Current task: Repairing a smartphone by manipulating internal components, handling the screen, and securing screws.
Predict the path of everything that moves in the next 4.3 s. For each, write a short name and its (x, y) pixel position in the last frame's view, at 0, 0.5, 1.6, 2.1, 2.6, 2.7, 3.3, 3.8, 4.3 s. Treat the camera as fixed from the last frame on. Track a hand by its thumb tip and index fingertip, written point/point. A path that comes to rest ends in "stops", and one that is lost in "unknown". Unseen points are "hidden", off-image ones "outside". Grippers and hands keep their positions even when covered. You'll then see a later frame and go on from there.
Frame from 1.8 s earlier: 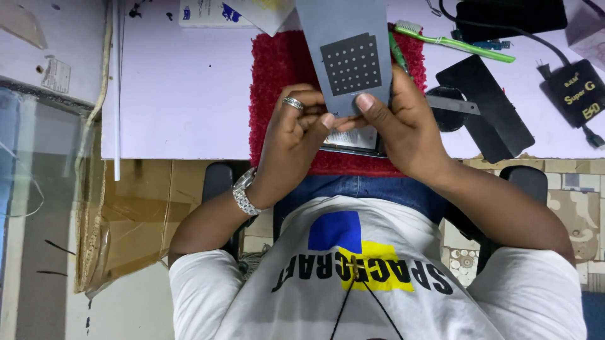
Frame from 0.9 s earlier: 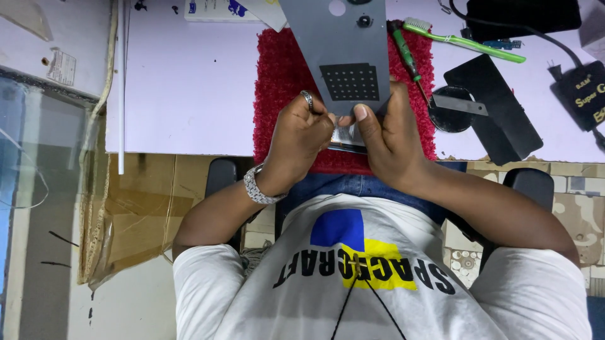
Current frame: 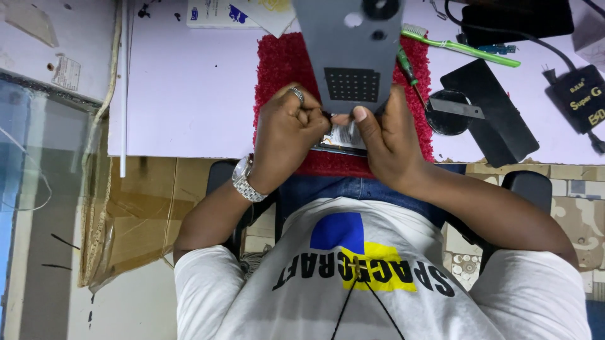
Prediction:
blue phone back cover with grey inside: (351, 52) (359, 48) (289, 49) (286, 64) (292, 70) (294, 72) (296, 88) (291, 84) (281, 76)
left hand: (318, 113)/(318, 107) (326, 108)/(328, 108) (318, 100)/(323, 85) (319, 109)/(328, 92) (333, 113)/(347, 107) (332, 116)/(344, 109) (333, 119)/(340, 106) (328, 117)/(338, 108) (322, 120)/(330, 107)
right hand: (360, 105)/(359, 96) (364, 106)/(365, 95) (352, 117)/(344, 92) (352, 110)/(339, 114) (353, 112)/(343, 117) (355, 113)/(345, 118) (353, 116)/(346, 122) (352, 115)/(344, 124) (357, 112)/(345, 113)

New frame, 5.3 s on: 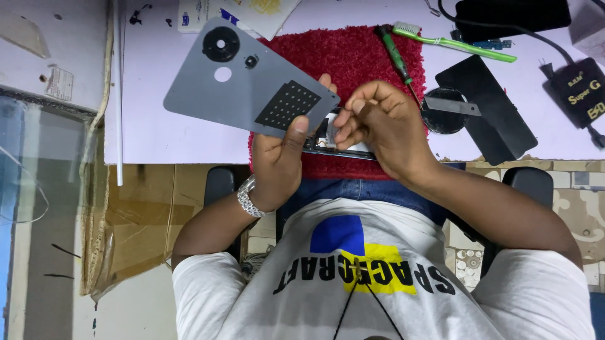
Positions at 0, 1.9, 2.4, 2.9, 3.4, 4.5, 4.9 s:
blue phone back cover with grey inside: (246, 83) (209, 81) (214, 85) stops
cracked black phone screen: hidden hidden outside (291, 141) (313, 161) (340, 135) (347, 143)
left hand: (306, 116)/(320, 87) (232, 108)/(236, 76) (281, 79)/(275, 49) (291, 148)/(268, 107) (314, 169)/(311, 126) (297, 143)/(306, 127) (301, 136)/(306, 141)

